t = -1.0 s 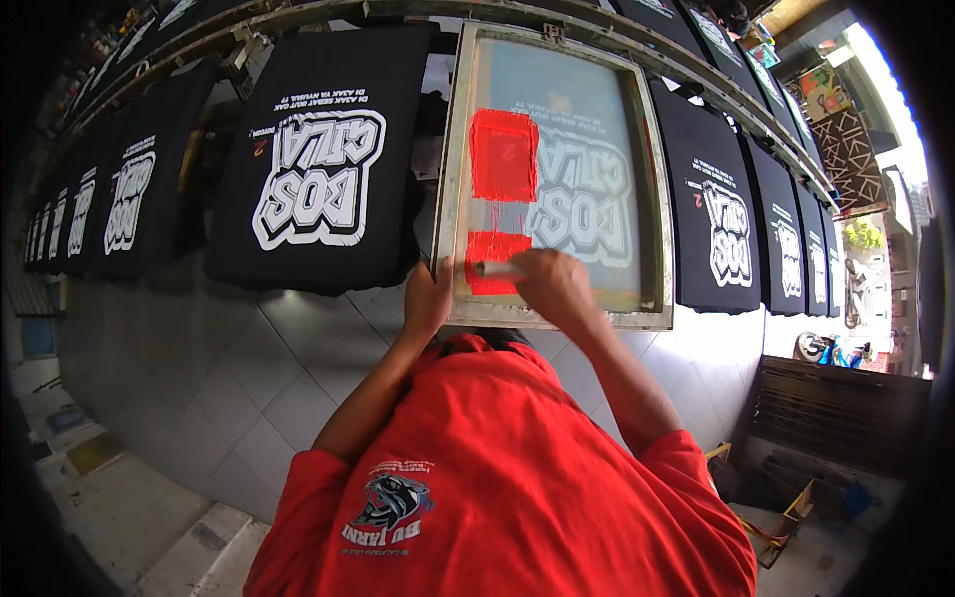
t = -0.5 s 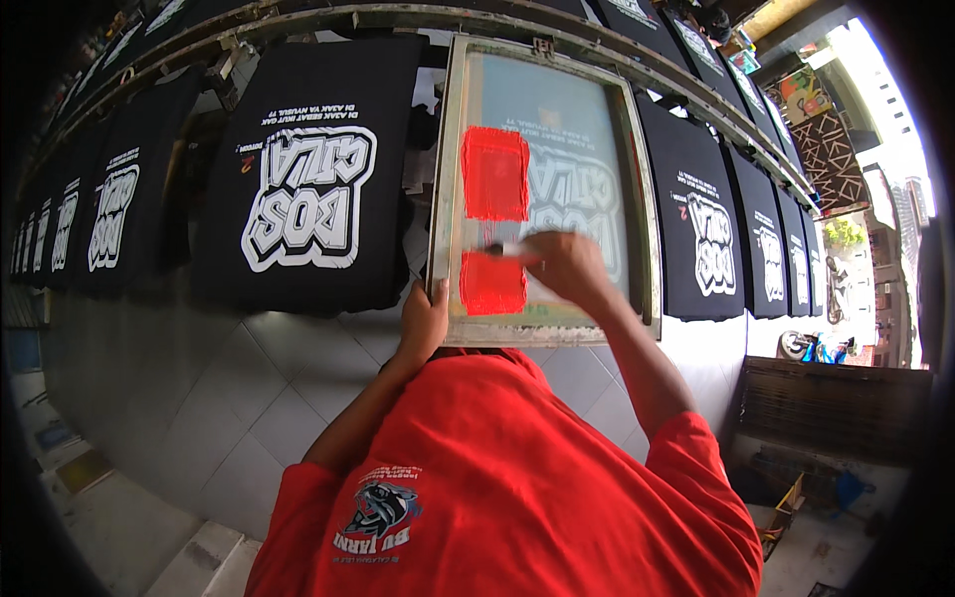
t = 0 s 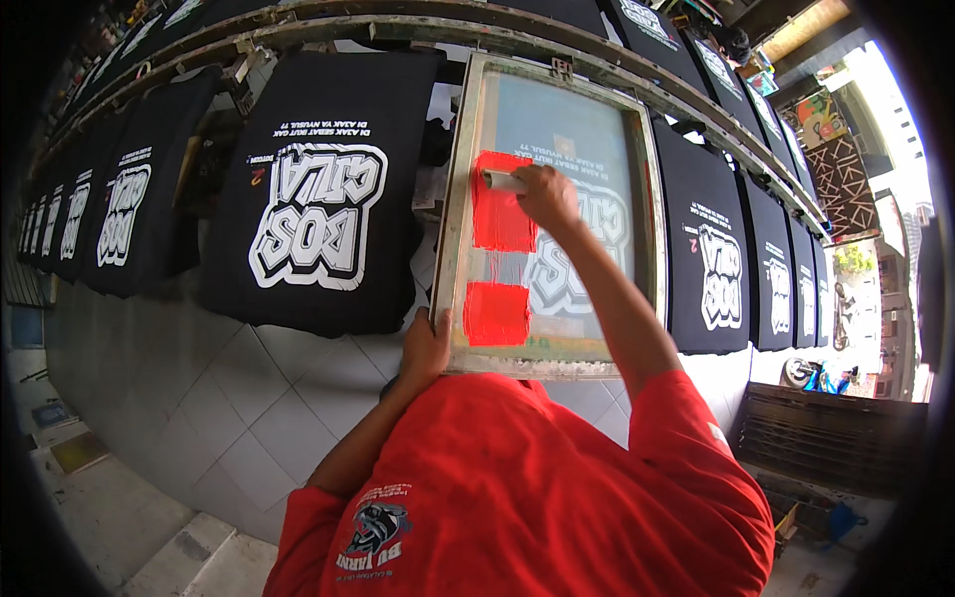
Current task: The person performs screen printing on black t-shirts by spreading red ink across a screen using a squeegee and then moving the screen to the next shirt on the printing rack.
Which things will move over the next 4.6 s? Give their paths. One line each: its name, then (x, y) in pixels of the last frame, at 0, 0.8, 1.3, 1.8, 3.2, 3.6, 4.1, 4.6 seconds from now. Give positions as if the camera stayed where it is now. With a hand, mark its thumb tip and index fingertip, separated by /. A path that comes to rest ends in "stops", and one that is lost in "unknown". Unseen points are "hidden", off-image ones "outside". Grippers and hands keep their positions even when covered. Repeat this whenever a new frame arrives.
screen printing frame with red ink: (551, 216) (551, 217) (550, 216) (551, 218) (456, 218) (308, 202) stops
small squeegee: (504, 181) (502, 250) (503, 251) (518, 150) (210, 313) stops
left hand: (447, 310)/(434, 318) (446, 310)/(436, 318) (448, 307)/(436, 315) (450, 306)/(435, 313) (300, 300)/(307, 303) (181, 284)/(195, 286) (198, 275)/(208, 282) (205, 278)/(213, 287)
right hand: (520, 194)/(521, 176) (524, 256)/(514, 243) (531, 256)/(523, 242) (532, 167)/(539, 155) (603, 352)/(601, 353) (423, 330)/(437, 332) (424, 321)/(439, 324) (434, 323)/(447, 323)

